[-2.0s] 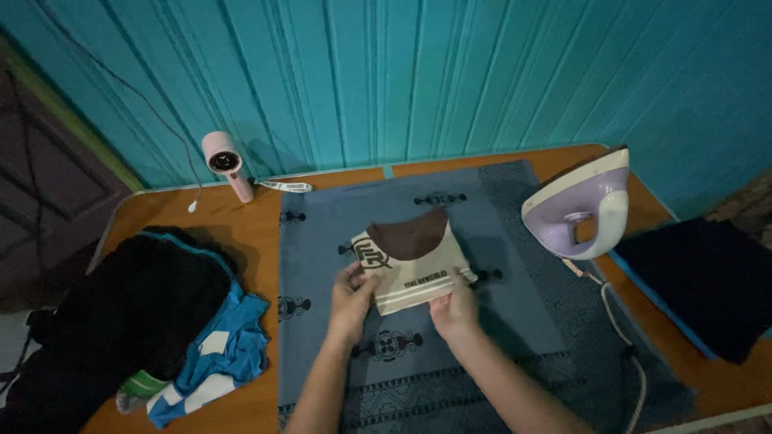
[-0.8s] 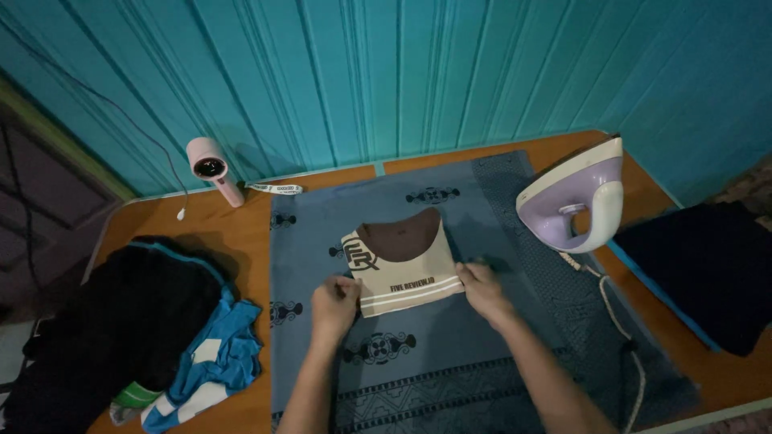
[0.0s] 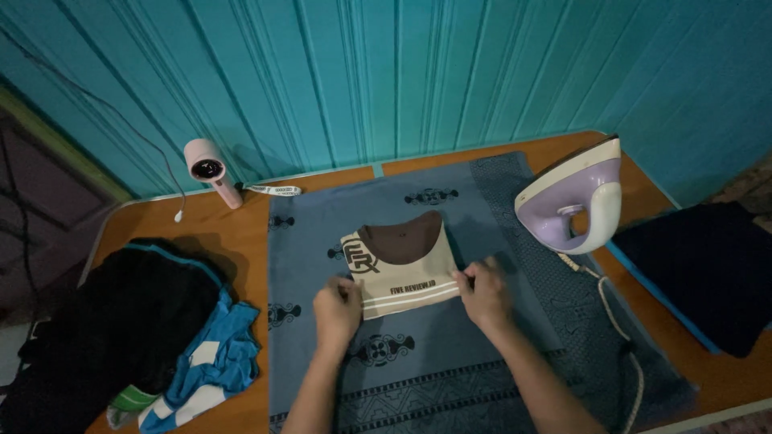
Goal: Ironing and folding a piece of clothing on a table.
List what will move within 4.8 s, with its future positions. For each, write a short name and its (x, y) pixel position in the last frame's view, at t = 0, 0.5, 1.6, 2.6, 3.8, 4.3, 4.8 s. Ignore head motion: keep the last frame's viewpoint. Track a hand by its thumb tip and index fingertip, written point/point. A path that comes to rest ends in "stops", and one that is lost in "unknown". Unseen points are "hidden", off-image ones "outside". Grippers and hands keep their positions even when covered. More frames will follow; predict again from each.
purple and white clothes iron: (572, 203) (572, 203) (572, 203) (570, 202) (414, 264) (407, 262) (404, 263)
left hand: (353, 288)/(353, 291) (350, 286)/(351, 289) (392, 272)/(378, 247) (330, 274)/(323, 272) (318, 282)/(307, 262) stops
right hand: (455, 275)/(467, 280) (463, 258)/(462, 283) (449, 263)/(459, 268) (551, 231)/(588, 223) (386, 258)/(406, 236) (374, 251)/(400, 230) (370, 252)/(393, 229)

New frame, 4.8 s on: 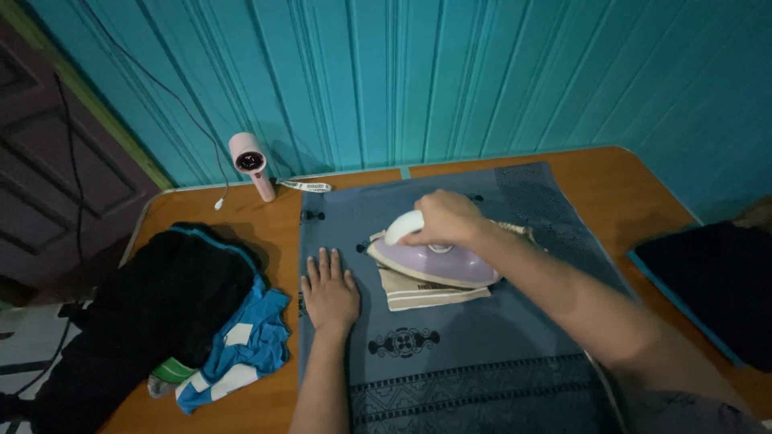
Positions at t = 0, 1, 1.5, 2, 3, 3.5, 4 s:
purple and white clothes iron: (434, 256) (442, 254) (437, 277) stops
right hand: (402, 243)/(424, 224) (413, 243)/(436, 223) (411, 274)/(429, 252) (417, 285)/(430, 257) (415, 285)/(431, 258) (415, 275)/(431, 254) (414, 278)/(431, 256)

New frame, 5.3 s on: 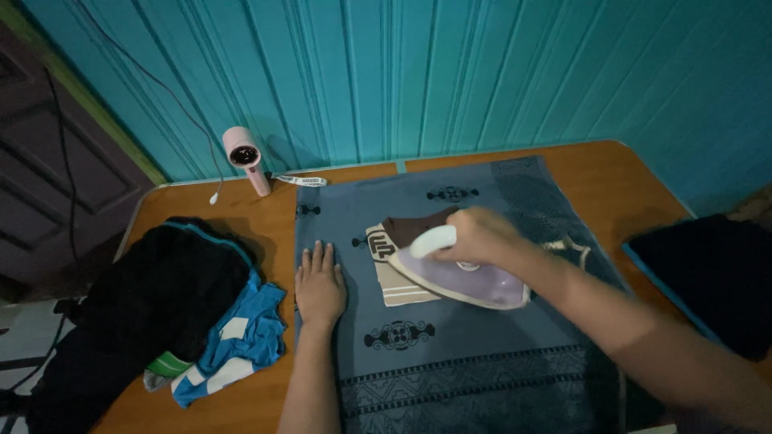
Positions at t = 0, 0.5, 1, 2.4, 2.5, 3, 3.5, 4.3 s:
purple and white clothes iron: (461, 270) (477, 269) (479, 268) (420, 235) (420, 233) (424, 235) (429, 232) (442, 226)
right hand: (434, 259)/(457, 243) (456, 268)/(473, 246) (455, 255)/(477, 240) (391, 228)/(410, 207) (389, 222)/(414, 204) (396, 231)/(415, 209) (399, 217)/(424, 202) (413, 207)/(440, 195)

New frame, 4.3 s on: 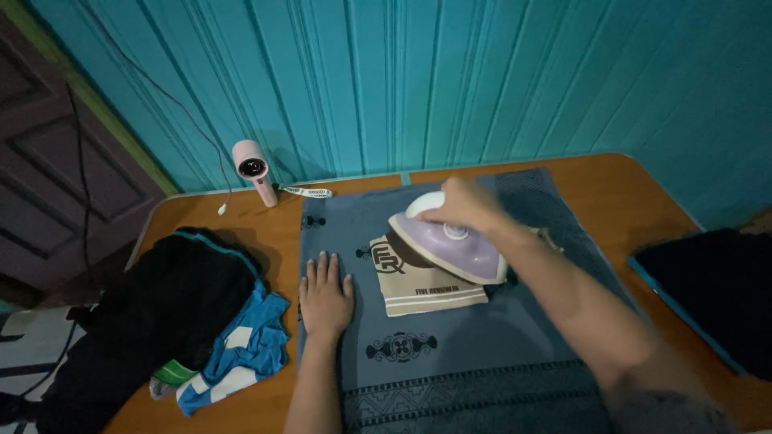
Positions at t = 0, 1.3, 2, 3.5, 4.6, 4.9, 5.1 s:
purple and white clothes iron: (450, 240) (483, 246) (483, 226) (437, 289) stops
right hand: (421, 220)/(448, 209) (459, 229)/(486, 217) (461, 209)/(489, 198) (411, 284)/(429, 263) (410, 282)/(430, 260) (410, 284)/(431, 263) (418, 293)/(432, 267)

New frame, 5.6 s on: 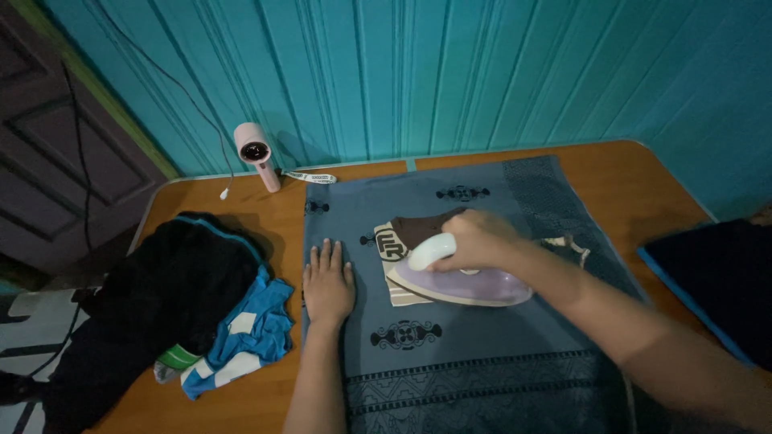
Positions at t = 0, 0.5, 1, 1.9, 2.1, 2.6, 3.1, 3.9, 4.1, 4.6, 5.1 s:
purple and white clothes iron: (460, 276) (515, 278) (471, 239) (468, 239) (468, 235) (474, 236) (461, 220) (429, 240) (427, 241) (429, 242) (439, 257)
left hand: (346, 264)/(338, 245) (361, 271)/(351, 280) (389, 290)/(381, 302) (390, 267)/(375, 250) (392, 251)/(385, 229) (391, 252)/(380, 231) (352, 252)/(344, 234) (349, 254)/(338, 235) stops
right hand: (433, 271)/(455, 249) (491, 264)/(514, 251) (444, 221)/(464, 213) (440, 220)/(467, 210) (444, 222)/(467, 207) (451, 210)/(478, 202) (434, 205)/(463, 191) (399, 233)/(418, 214) (395, 230)/(416, 213) (397, 234)/(419, 214) (411, 248)/(431, 230)

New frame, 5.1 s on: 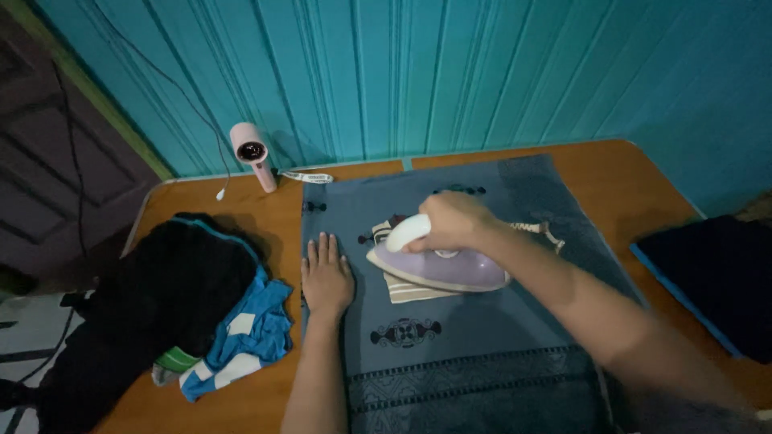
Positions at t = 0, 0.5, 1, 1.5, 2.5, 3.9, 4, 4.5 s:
purple and white clothes iron: (438, 259) (434, 277) (433, 272) (433, 278) (460, 279) (423, 235) (423, 234) (430, 233)
right hand: (410, 250)/(429, 232) (411, 282)/(424, 255) (403, 263)/(423, 244) (410, 279)/(423, 255) (434, 277)/(453, 253) (392, 223)/(416, 205) (392, 220)/(416, 204) (400, 220)/(419, 203)

